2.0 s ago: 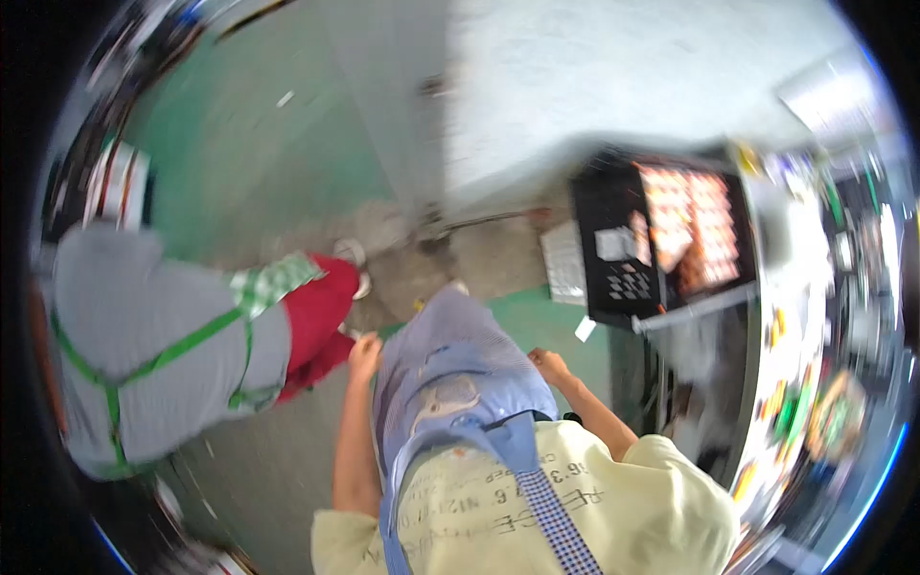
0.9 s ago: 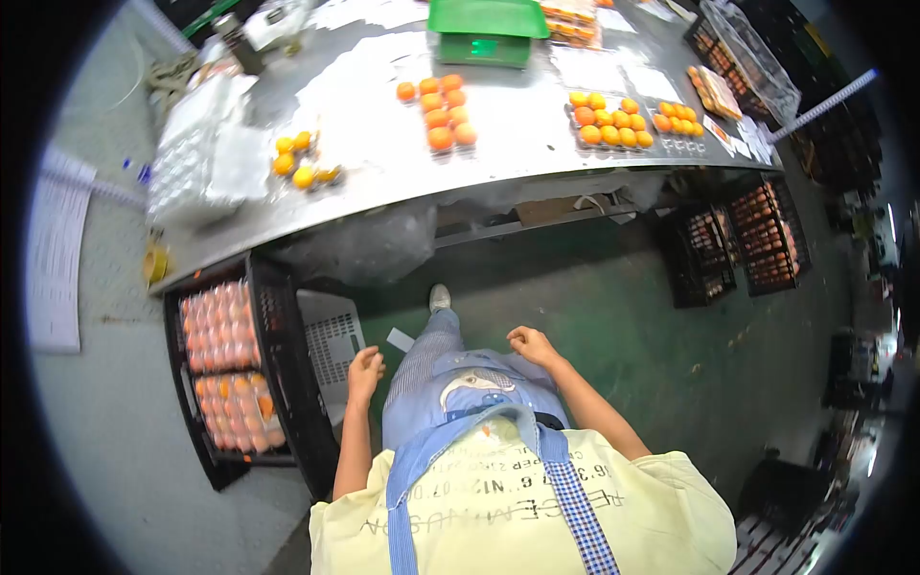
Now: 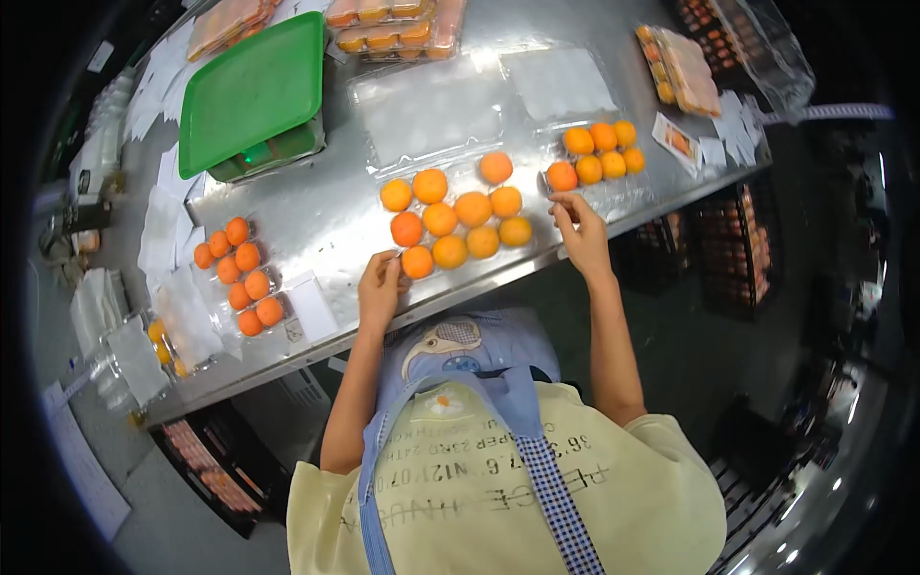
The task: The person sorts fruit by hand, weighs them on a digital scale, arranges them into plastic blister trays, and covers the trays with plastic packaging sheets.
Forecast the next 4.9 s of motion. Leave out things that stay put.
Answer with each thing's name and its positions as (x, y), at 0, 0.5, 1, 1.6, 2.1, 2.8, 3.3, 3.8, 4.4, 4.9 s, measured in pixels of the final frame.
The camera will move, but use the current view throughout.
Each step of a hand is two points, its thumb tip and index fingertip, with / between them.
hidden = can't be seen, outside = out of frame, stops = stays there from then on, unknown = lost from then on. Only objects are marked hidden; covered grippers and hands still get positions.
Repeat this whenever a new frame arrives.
orange persimmon: (496, 168) (492, 167) (493, 169) (453, 230) (434, 263) (421, 256) (414, 233) (418, 233) (418, 243) (450, 252)
left hand: (397, 259)/(399, 253) (397, 263)/(398, 258) (398, 264)/(400, 258) (406, 215)/(445, 205) (386, 237)/(440, 235) (366, 226)/(422, 223) (359, 215)/(417, 212) (363, 222)/(402, 204) (397, 225)/(405, 207) (442, 233)/(444, 220)
right hand: (556, 210)/(551, 201) (500, 174)/(491, 150) (497, 176)/(488, 151) (453, 252)/(444, 198) (418, 244)/(409, 238) (410, 223)/(404, 220) (406, 257)/(397, 209) (410, 250)/(393, 211) (411, 253)/(393, 211) (451, 265)/(442, 229)

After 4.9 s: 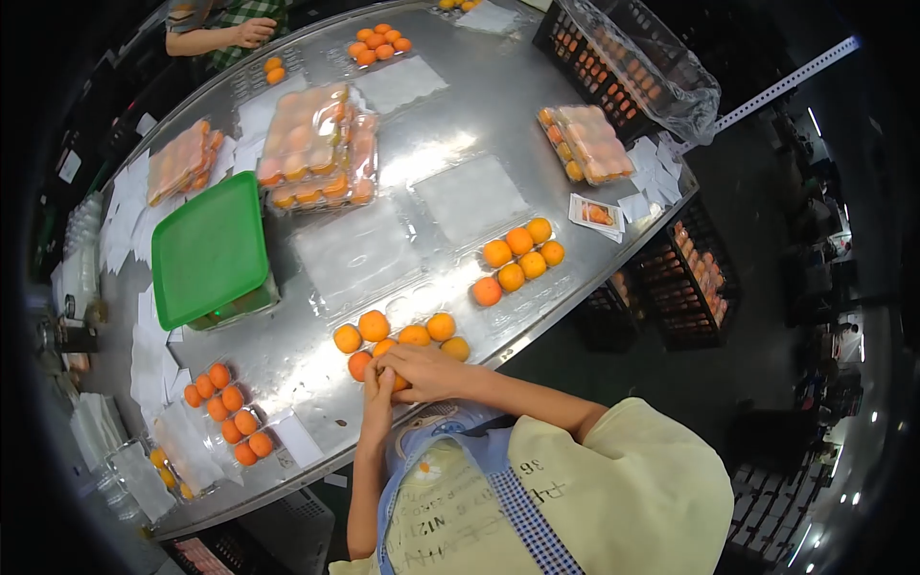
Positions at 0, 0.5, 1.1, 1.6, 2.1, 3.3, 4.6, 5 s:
orange persimmon: (398, 381) (667, 35) (660, 48) (655, 59) (655, 59) hidden hidden hidden
yellow-orange persimmon: (441, 326) (441, 326) (438, 328) (440, 336) (439, 352) (432, 359) (426, 359) (430, 344)
left hand: (386, 369)/(387, 355) (444, 344)/(443, 333) (369, 372)/(370, 366) (430, 345)/(420, 332) (421, 338)/(434, 328) (409, 355)/(435, 337) (405, 348)/(431, 329) (424, 348)/(411, 329)
right hand: (397, 398)/(383, 371) (661, 63)/(641, 68) (446, 340)/(434, 315) (449, 352)/(434, 318) (453, 371)/(436, 329) (469, 337)/(458, 336) (446, 309)/(430, 319) (442, 359)/(428, 323)

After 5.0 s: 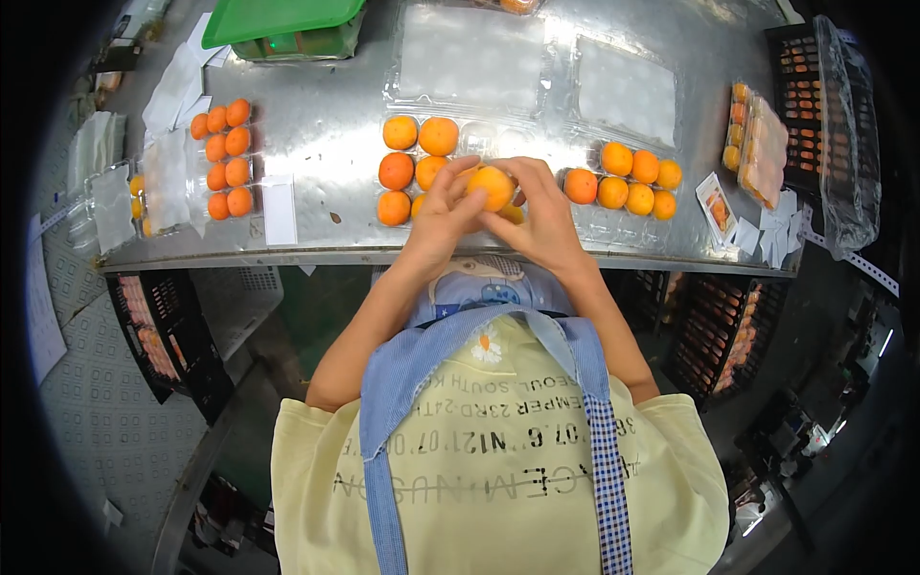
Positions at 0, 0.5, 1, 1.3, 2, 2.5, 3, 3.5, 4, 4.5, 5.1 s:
yellow-orange persimmon: (489, 188) (509, 188) hidden hidden hidden (517, 179) stops
red-orange persimmon: (395, 170) (395, 170) (395, 170) (399, 179) (387, 181) (421, 194) (440, 187) (433, 194) (434, 191) (450, 173) (547, 142)
left hand: (480, 187)/(479, 159) (368, 183)/(367, 171) (380, 193)/(378, 182) (413, 193)/(386, 163) (392, 193)/(378, 158) (399, 195)/(410, 170) (421, 203)/(422, 167) (427, 218)/(417, 167) (428, 214)/(417, 166) (450, 201)/(436, 148) (458, 206)/(441, 156)
right hand: (491, 213)/(504, 164) (513, 205)/(518, 166) (471, 190)/(468, 155) (460, 180)/(453, 154) (467, 183)/(459, 161) (426, 224)/(418, 170) (446, 201)/(441, 163) (450, 216)/(441, 179) (450, 213)/(453, 163) (476, 167)/(455, 165) (577, 135)/(558, 126)

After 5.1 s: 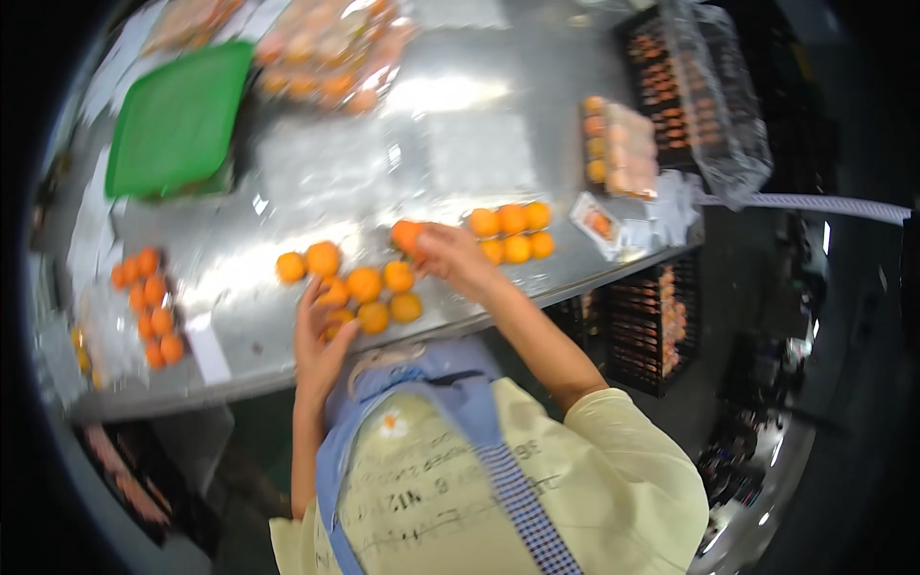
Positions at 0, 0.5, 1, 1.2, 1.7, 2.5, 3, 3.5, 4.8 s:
orange persimmon: (338, 325) (338, 325) (324, 327) (329, 327) (322, 327) (339, 324) (672, 110) hidden hidden
yellow-orange persimmon: (372, 316) (372, 316) (372, 316) (372, 316) (372, 316) (372, 316) (372, 316) (350, 324) (329, 323)
yellow-orange persimmon: (405, 306) (405, 306) (405, 306) (405, 306) (405, 306) (405, 306) (405, 306) (405, 306) (377, 314)
left hand: (349, 320)/(323, 280) (289, 313)/(282, 299) (305, 347)/(283, 322) (321, 356)/(297, 325) (307, 354)/(290, 333) (320, 361)/(300, 335) (337, 346)/(318, 320) (351, 347)/(331, 319) (288, 336)/(325, 320)
right hand: (428, 227)/(414, 220) (580, 90)/(574, 74) (320, 314)/(306, 301) (328, 315)/(316, 300) (325, 319)/(311, 306) (320, 349)/(305, 322) (688, 124)/(660, 102) (457, 234)/(447, 209) (382, 337)/(368, 310)

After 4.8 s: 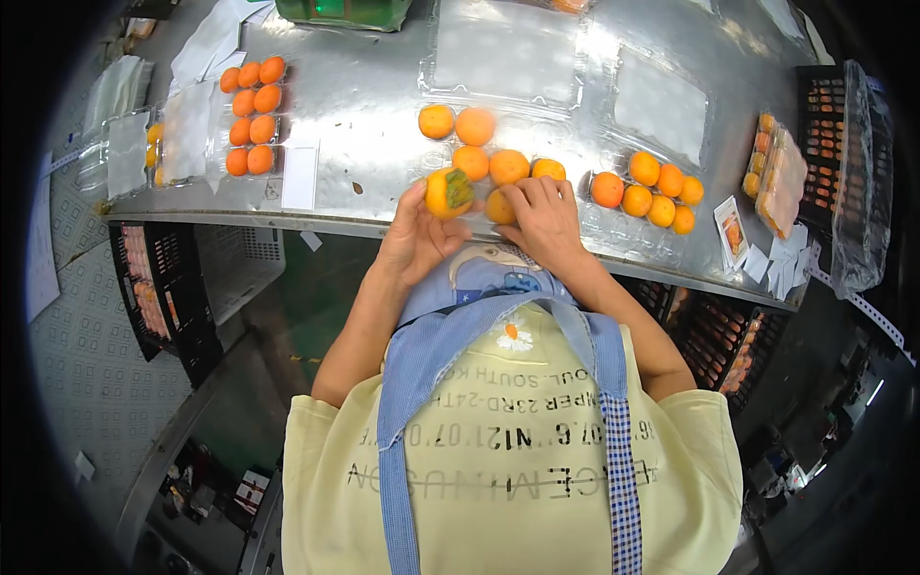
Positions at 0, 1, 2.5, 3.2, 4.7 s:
yellow-orange persimmon: (448, 193) (471, 225) (486, 208) (574, 217) (651, 239)
yellow-orange persimmon: (502, 206) (535, 198) (616, 157) stops
left hand: (417, 173)/(462, 178) (477, 194)/(498, 202) (483, 179)/(516, 179) (576, 198)/(579, 181) (467, 183)/(469, 171)
right hand: (506, 227)/(508, 191) (558, 200)/(530, 181) (626, 172)/(626, 142) (583, 246)/(607, 203) (563, 237)/(590, 206)

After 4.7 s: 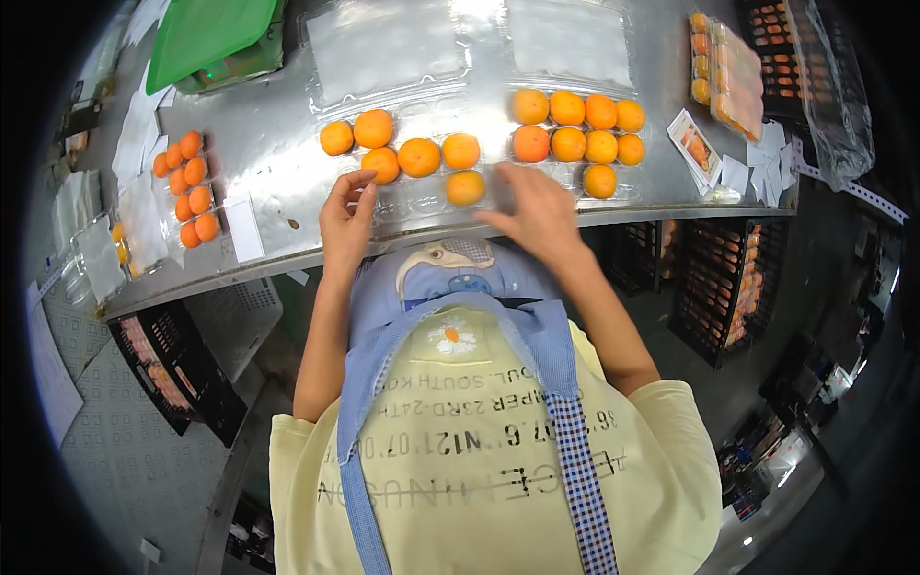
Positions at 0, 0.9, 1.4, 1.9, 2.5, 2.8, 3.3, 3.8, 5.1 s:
orange persimmon: (379, 165) (381, 169) (375, 172) (405, 235) (445, 193) (456, 189) (455, 188) (455, 190) (565, 179)
orange persimmon: (418, 157) (419, 158) (441, 161) (468, 194) (857, 90) hidden hidden hidden hidden
left hand: (374, 188)/(375, 175) (380, 183)/(363, 159) (373, 180)/(358, 160) (404, 200)/(418, 215) (430, 196)/(459, 167) (416, 179)/(466, 154) (462, 225)/(433, 137) (466, 221)/(446, 161) (360, 188)/(353, 165)
right hand: (489, 209)/(507, 168) (422, 176)/(413, 139) (431, 180)/(430, 144) (477, 204)/(442, 168) unknown

